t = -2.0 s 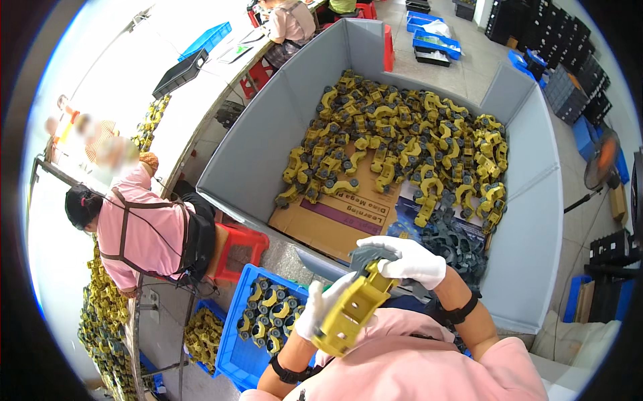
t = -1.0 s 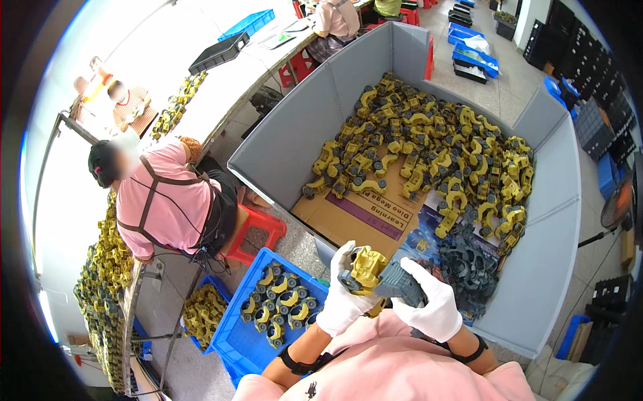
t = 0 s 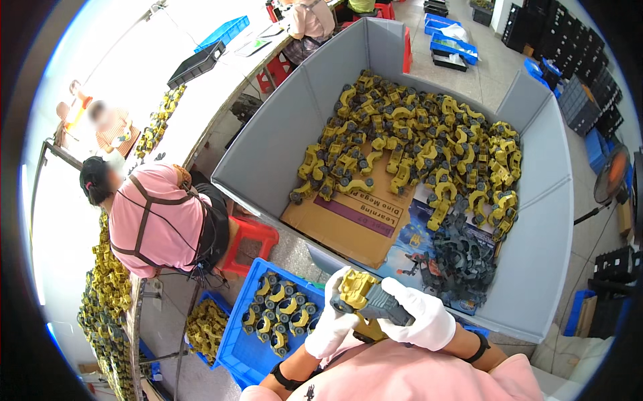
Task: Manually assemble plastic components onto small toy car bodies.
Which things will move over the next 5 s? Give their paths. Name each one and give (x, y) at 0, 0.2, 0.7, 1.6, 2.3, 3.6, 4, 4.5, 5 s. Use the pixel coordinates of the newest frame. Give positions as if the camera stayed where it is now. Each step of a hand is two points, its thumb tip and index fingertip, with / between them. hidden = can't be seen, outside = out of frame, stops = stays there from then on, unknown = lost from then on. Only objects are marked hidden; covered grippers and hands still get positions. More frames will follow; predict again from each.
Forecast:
yellow toy car body: (360, 299) (361, 305) (364, 312) (367, 286) (349, 263) (303, 310) (295, 349) (294, 353) (306, 359)
gray plastic car top: (386, 306) (388, 314) (392, 318) (377, 260) (362, 250) (296, 314) (287, 352) (287, 356) (297, 358)
left hand: (365, 312)/(349, 268) (361, 312)/(353, 277) (366, 320)/(361, 281) (348, 252)/(353, 234) (322, 219)/(350, 224) (316, 313)/(305, 311) (293, 348)/(296, 342) (287, 353)/(290, 344) (301, 362)/(294, 351)
right hand: (385, 319)/(390, 279) (387, 332)/(388, 290) (393, 335)/(390, 294) (379, 273)/(376, 233) (369, 227)/(361, 224) (317, 333)/(311, 302) (314, 326)/(309, 309) (312, 332)/(308, 322) (313, 332)/(309, 322)

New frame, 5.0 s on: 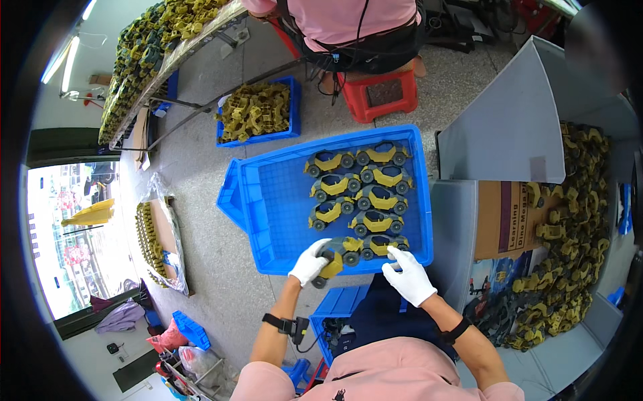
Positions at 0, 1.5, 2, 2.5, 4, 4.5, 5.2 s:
yellow toy car body: (335, 262) (330, 246) (341, 248) (329, 237) (333, 229) (337, 227) (338, 231)
gray plastic car top: (328, 252) hidden (335, 265) (324, 238) (331, 232) stops
left hand: (327, 260)/(332, 241) (316, 243)/(325, 238) (324, 253)/(333, 248) (321, 251)/(317, 241) (326, 246)/(311, 213) (332, 245)/(319, 214) (332, 244)/(311, 217)
right hand: (388, 267)/(391, 249) (388, 274)/(392, 261) (356, 262)/(360, 246) (343, 242)/(338, 230) (358, 244)/(351, 233) (359, 243)/(353, 233) (409, 274)/(407, 263)

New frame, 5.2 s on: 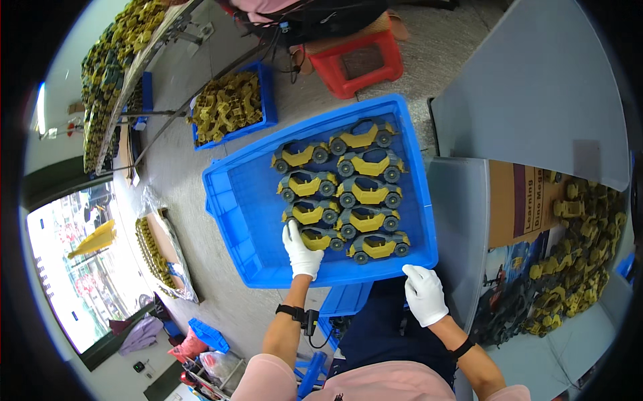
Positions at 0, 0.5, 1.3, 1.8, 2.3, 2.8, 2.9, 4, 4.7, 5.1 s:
yellow toy car body: (316, 242) (311, 238) (301, 206) stops
yellow toy car body: (545, 268) (545, 268) (545, 268) (543, 265) (502, 283) (482, 287) (485, 290) (535, 373) (535, 377) (540, 371)
gray plastic car top: hidden hidden hidden (511, 307) (511, 307) (496, 276) (505, 269) (556, 349) (551, 399) hidden
left hand: (320, 247)/(291, 221) (317, 245)/(287, 217) (364, 252)/(372, 223) (481, 315)/(498, 298) (495, 269)/(488, 264) (480, 273)/(473, 268) (485, 278)/(478, 271) (538, 371)/(552, 329) (540, 377)/(550, 333) (524, 376)/(548, 348)
right hand: (410, 281)/(406, 268) (412, 283)/(409, 270) (508, 288)/(514, 280) (527, 259)/(534, 262) (479, 309)/(486, 287) (487, 270)/(488, 272) (494, 267)/(492, 264) (570, 325)/(571, 318) (540, 376)/(566, 365) outside/(558, 391)

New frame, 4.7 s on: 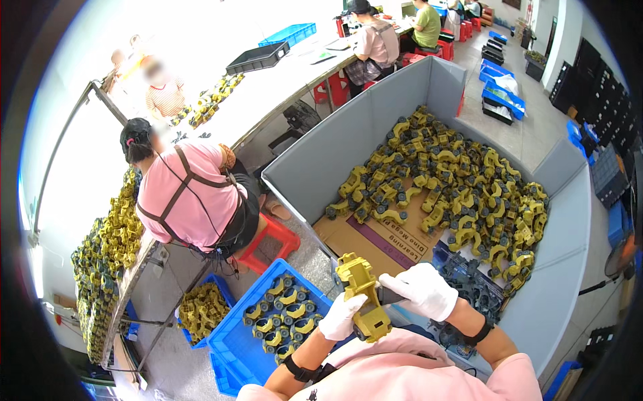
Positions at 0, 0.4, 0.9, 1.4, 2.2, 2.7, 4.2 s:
yellow toy car body: (363, 298) (363, 294) (370, 306) (365, 313) (360, 311) (359, 318) (359, 325)
gray plastic car top: (393, 294) (397, 308) (402, 319) (394, 328) (392, 324) (388, 330) (386, 335)
left hand: (364, 295)/(372, 281) (376, 307)/(375, 286) (378, 307)/(380, 293) (379, 325)/(373, 291) (377, 323)/(369, 290) (374, 327)/(366, 297) (359, 341)/(374, 317)
right hand: (400, 299)/(391, 278) (392, 326)/(389, 288) (394, 336)/(392, 299) (389, 341)/(388, 311) (381, 338)/(395, 304) (380, 343)/(393, 309) (372, 352)/(387, 309)

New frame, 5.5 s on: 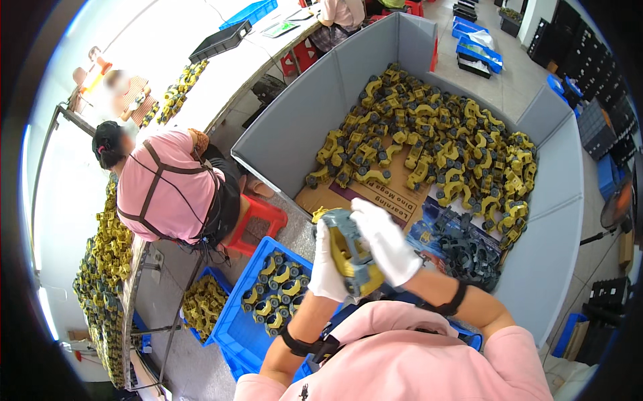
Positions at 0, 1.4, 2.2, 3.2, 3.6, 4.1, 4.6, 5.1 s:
yellow toy car body: (348, 261) (306, 291) (306, 342) (304, 340) (305, 343) (309, 357) stops
gray plastic car top: (353, 241) (298, 276) (309, 344) (309, 345) (310, 348) (309, 353) (306, 346) (304, 350)
left hand: (319, 223)/(348, 220) (310, 299)/(307, 287) (303, 353)/(294, 342) (300, 351)/(295, 340) (302, 350)/(297, 341) (297, 357)/(305, 355) (301, 357)/(308, 352) (292, 345)/(290, 350)
right hand: (361, 221)/(358, 203) (322, 307)/(327, 300) (347, 308)/(352, 308) (366, 314)/(368, 314) (370, 315)/(371, 314) (338, 321)/(336, 317) (310, 336)/(304, 328) (306, 341)/(309, 333)

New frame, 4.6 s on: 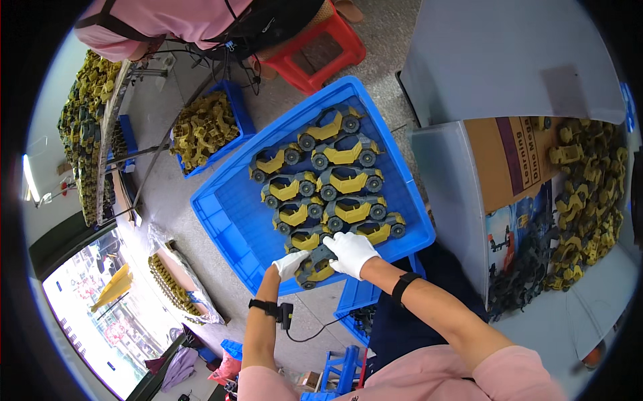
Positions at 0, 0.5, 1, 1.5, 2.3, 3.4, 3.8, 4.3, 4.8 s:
left hand: (302, 264)/(312, 257) (298, 245)/(291, 243) (300, 246)/(294, 240) (318, 262)/(286, 240) (308, 255)/(285, 236) (296, 249)/(286, 241) (298, 254)/(287, 243) (301, 256)/(286, 240) (309, 260)/(289, 240)
right hand: (335, 261)/(331, 242) (325, 262)/(333, 249) (328, 259)/(333, 246) (338, 258)/(343, 248) (330, 255)/(335, 247) (324, 257)/(317, 252) stops

